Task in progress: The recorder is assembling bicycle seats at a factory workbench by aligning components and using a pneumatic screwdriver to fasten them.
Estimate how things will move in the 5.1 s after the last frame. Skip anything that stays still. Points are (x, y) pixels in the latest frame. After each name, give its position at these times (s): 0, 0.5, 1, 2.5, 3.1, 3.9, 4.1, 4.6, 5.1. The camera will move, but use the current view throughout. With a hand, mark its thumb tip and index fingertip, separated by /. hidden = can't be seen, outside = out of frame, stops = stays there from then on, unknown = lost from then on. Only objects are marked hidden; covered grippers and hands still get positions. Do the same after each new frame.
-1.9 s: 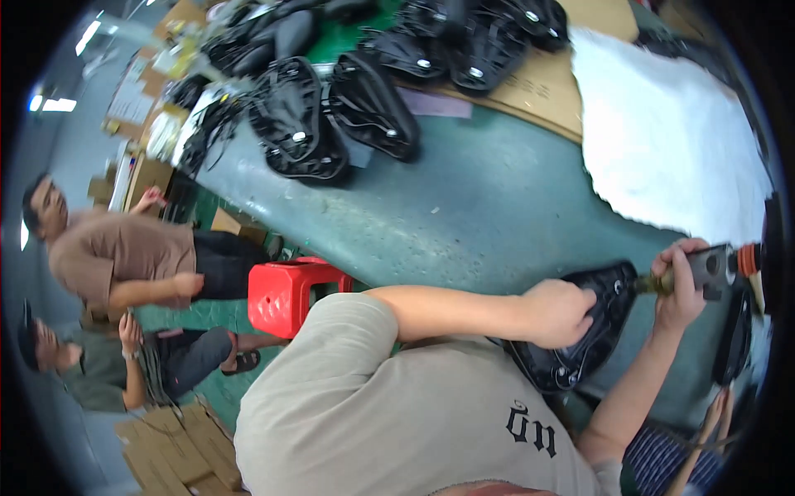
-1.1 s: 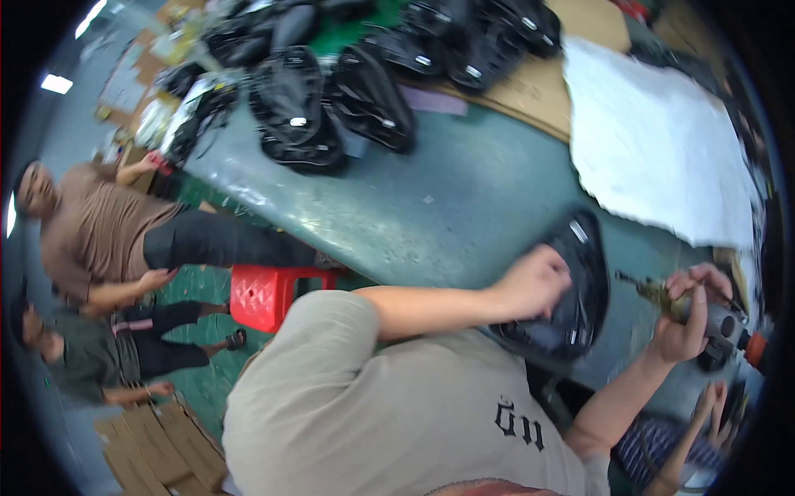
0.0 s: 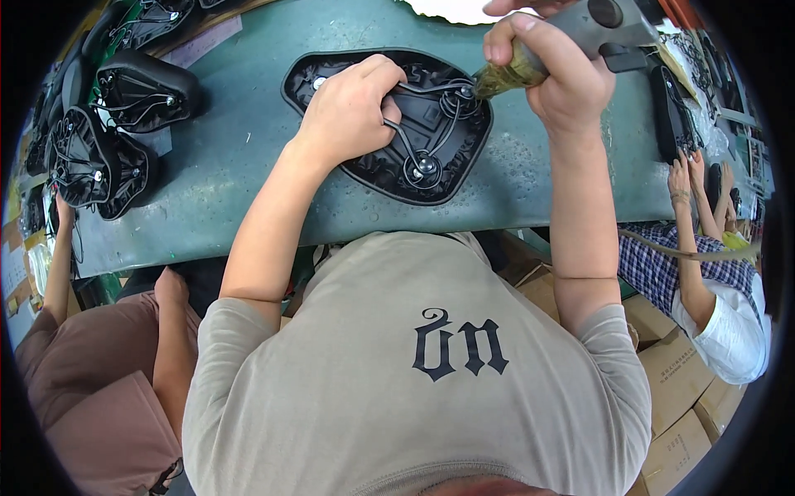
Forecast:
pneumatic screwdriver with orange collar: (571, 37) (644, 100) (588, 165) (637, 165) (633, 184) (599, 471) (575, 474) (571, 470) (582, 474)
black bicycle seat with springs: (395, 124) (408, 136) (379, 107) (177, 186) (145, 170) hidden hidden hidden hidden
black bicycle seat with springs: hidden hidden hidden hidden hidden (561, 365) (561, 365) (559, 342) (640, 415)
left hand: (385, 101)/(397, 83) (397, 122)/(402, 104) (384, 104)/(379, 71) (169, 202)/(150, 214) (134, 186)/(108, 201) (592, 341)/(599, 348) (543, 344)/(552, 343) (514, 331)/(515, 332) (621, 360)/(621, 349)
right hand: (519, 24)/(523, 5) (625, 73)/(619, 22) (522, 154)/(563, 106) (591, 150)/(603, 112) (576, 161)/(600, 131) (565, 436)/(584, 448) (543, 449)/(560, 456) (544, 439)/(560, 447) (544, 452)/(564, 459)

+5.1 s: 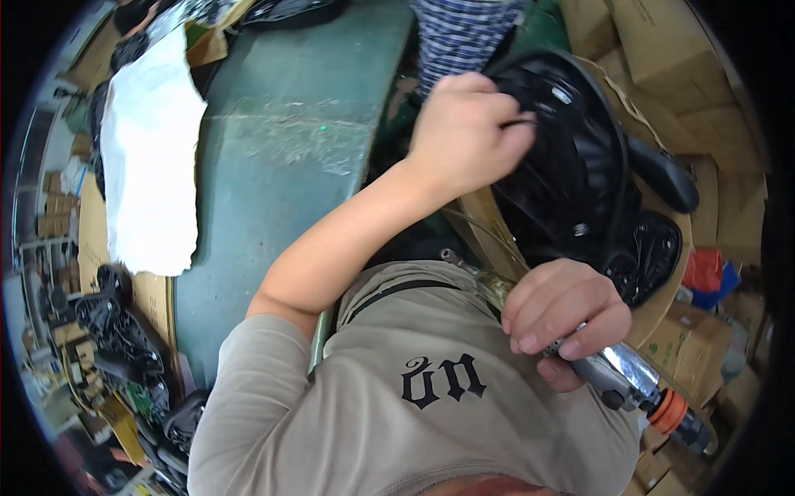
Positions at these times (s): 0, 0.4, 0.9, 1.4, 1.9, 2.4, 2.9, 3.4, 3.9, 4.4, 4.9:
pneumatic screwdriver with orange collar: (596, 357) (358, 235) (205, 161) (300, 99) (253, 158) stops
black bicycle seat with springs: (559, 149) (246, 262) (228, 301) (281, 269) (281, 273) (261, 293) (260, 291) (269, 282) (255, 294) (252, 300) (264, 289)
small silver washer: hidden (281, 187) (276, 233) (298, 221) (298, 221) (297, 225) (297, 230) (296, 234) (256, 290) (256, 290) hidden
left hand: (521, 130)/(504, 129) (235, 269)/(253, 286) (217, 296)/(213, 291) (243, 311)/(236, 292) (258, 322)/(249, 311) (271, 336)/(258, 329) (271, 325)/(262, 320) (253, 321)/(249, 322) (250, 319)/(246, 321) (269, 322)/(259, 311) (270, 321)/(264, 298)
right hand: (535, 363)/(565, 348) (360, 232)/(354, 158) (210, 175)/(187, 161) (275, 114)/(284, 99) (277, 174)/(265, 167) (294, 224)/(282, 226) (307, 228)/(282, 227) (318, 230)/(302, 227) (282, 243)/(266, 247) (266, 278)/(251, 285) (261, 285)/(255, 290)

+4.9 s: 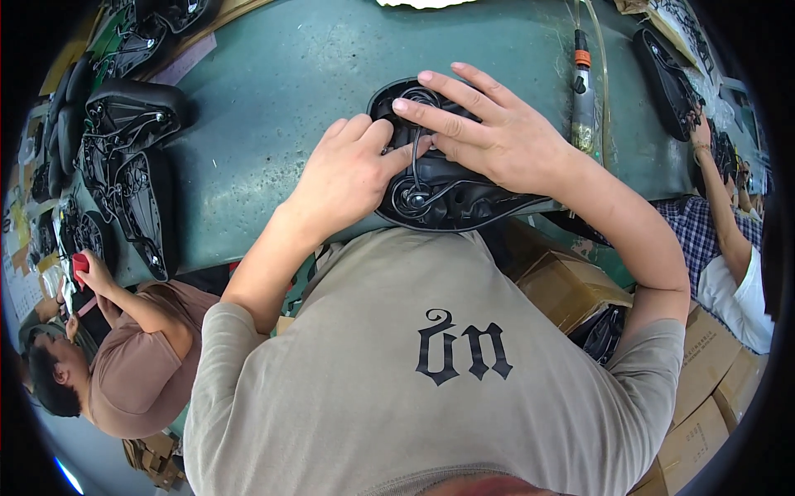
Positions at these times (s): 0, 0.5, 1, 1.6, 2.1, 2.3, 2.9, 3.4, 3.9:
black bicycle seat with springs: (453, 161) (444, 162) (441, 165) (475, 156) (454, 164) (456, 163) (449, 168) (448, 159) (447, 153)
small silver washer: hidden hidden hidden (554, 132) (522, 162) (524, 165) hidden hidden hidden
small silver nut: hidden hidden hidden (400, 120) (500, 126) (506, 137) (556, 164) (528, 167) hidden
left hand: (385, 166)/(414, 146) (383, 154)/(390, 144) (374, 159)/(388, 143) (414, 127)/(430, 96) (503, 135)/(514, 120) (508, 141)/(516, 125) (543, 152)/(553, 126) (500, 175)/(493, 155) (498, 165)/(491, 149)
right hand: (449, 149)/(431, 137) (431, 153)/(417, 138) (415, 146)/(403, 135) (554, 145)/(559, 141) (525, 188)/(530, 170) (531, 192)/(535, 172) (558, 172)/(557, 156) (534, 174)/(535, 165) (528, 167)/(538, 169)

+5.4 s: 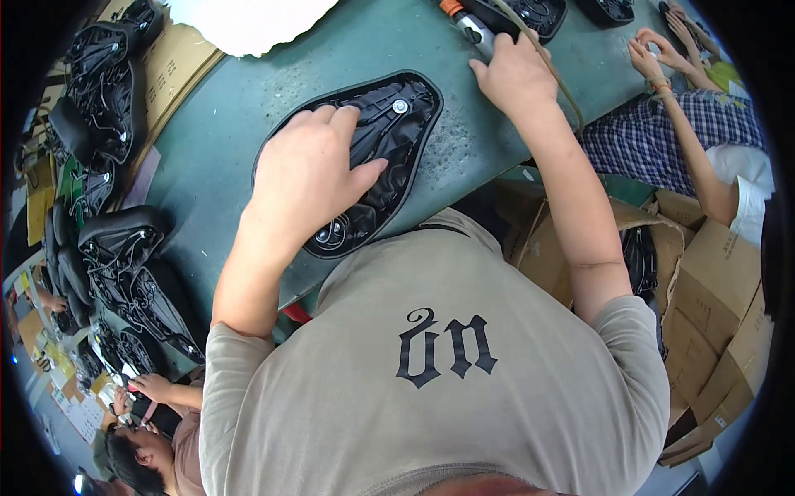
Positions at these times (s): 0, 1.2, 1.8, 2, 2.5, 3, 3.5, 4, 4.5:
pneumatic screwdriver with orange collar: (478, 35) (505, 33) (459, 20) (466, 21) (572, 46) (559, 78) (612, 142) (554, 47) (474, 23)
black bicycle seat with springs: (354, 159) (329, 170) (325, 171) (328, 173) (335, 173) (348, 159) (354, 161) (333, 162) (325, 155)
small silver washer: (400, 107) (400, 107) (400, 107) (400, 107) (398, 109) (289, 114) (287, 120) (270, 138) (277, 130)
small silver nut: (400, 107) (400, 107) (400, 107) (400, 107) (398, 109) (289, 114) (287, 120) (270, 138) (277, 130)
left hand: (367, 158)/(353, 117) (369, 159)/(342, 145) (370, 163)/(347, 141) (370, 163)/(346, 138) (361, 166)/(345, 127) (329, 184)/(322, 141) (354, 149)/(366, 127) (340, 142)/(344, 119) (347, 143)/(349, 117)
right hand: (475, 61)/(499, 44) (431, 43)/outside (403, 43)/(403, 22) (410, 47)/(407, 33) (489, 34)/outside (503, 72)/(503, 39) (655, 145)/(614, 35) (527, 36)/outside (443, 26)/(407, 3)

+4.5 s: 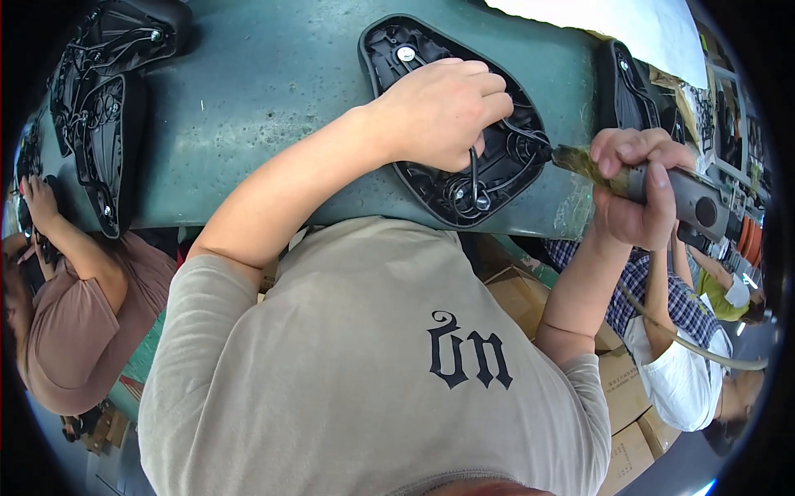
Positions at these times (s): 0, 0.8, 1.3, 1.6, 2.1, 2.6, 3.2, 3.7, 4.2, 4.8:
pneumatic screwdriver with orange collar: (665, 192) (666, 285) (646, 245) (657, 273) (629, 218) (639, 188) (584, 206) (661, 271) (643, 223) (680, 339)
black bicycle seat with springs: (457, 124) (469, 108) (458, 103) (465, 108) hidden hidden hidden hidden hidden hidden
black bicycle seat with springs: (625, 89) (625, 89) (625, 89) (625, 89) (625, 89) (625, 89) (584, 161) (582, 144) (571, 130) (549, 148)
small silver washer: (406, 53) (361, 107) (363, 102) hidden hidden hidden hidden hidden hidden hidden
left hand: (469, 128)/(498, 115) (457, 111)/(479, 71) (456, 108)/(480, 70) (444, 112)/(457, 78) unknown
right hand: (660, 183)/(664, 153) (638, 263)/(673, 219) (616, 218)/(640, 198) (663, 264)/(686, 237) (613, 187)/(628, 177) (637, 163)/(637, 156) (567, 216)/(568, 196) (627, 219)/(668, 211) (569, 171)/(596, 168) (679, 316)/(716, 277)

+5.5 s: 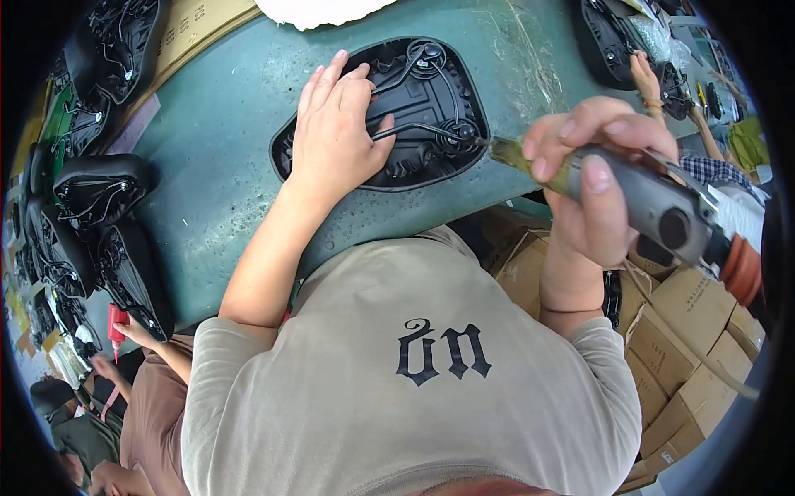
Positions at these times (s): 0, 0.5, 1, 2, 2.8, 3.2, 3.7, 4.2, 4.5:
pneumatic screwdriver with orange collar: (634, 198) (622, 162) (600, 181) (619, 206) (686, 221) (609, 86) (534, 33) (540, 50) (615, 123)
black bicycle seat with springs: (391, 115) (391, 114) (386, 111) (423, 127) (371, 135) (359, 147) (369, 144) (382, 148) (359, 157)
left hand: (381, 121)/(372, 87) (380, 118)/(373, 77) (376, 114)/(367, 85) (403, 117)/(400, 98) (333, 123)/(353, 102) (315, 128)/(342, 106) (327, 132)/(344, 112) (346, 146)/(373, 111) (317, 160)/(325, 138)
right hand: (585, 169)/(619, 125) (543, 136)/(575, 116) (510, 153)/(536, 140) (554, 167)/(592, 135) (689, 200)/(711, 155) (573, 68)/(571, 13) (492, 20)/outside (474, 45)/(469, 4) (626, 104)/(635, 47)

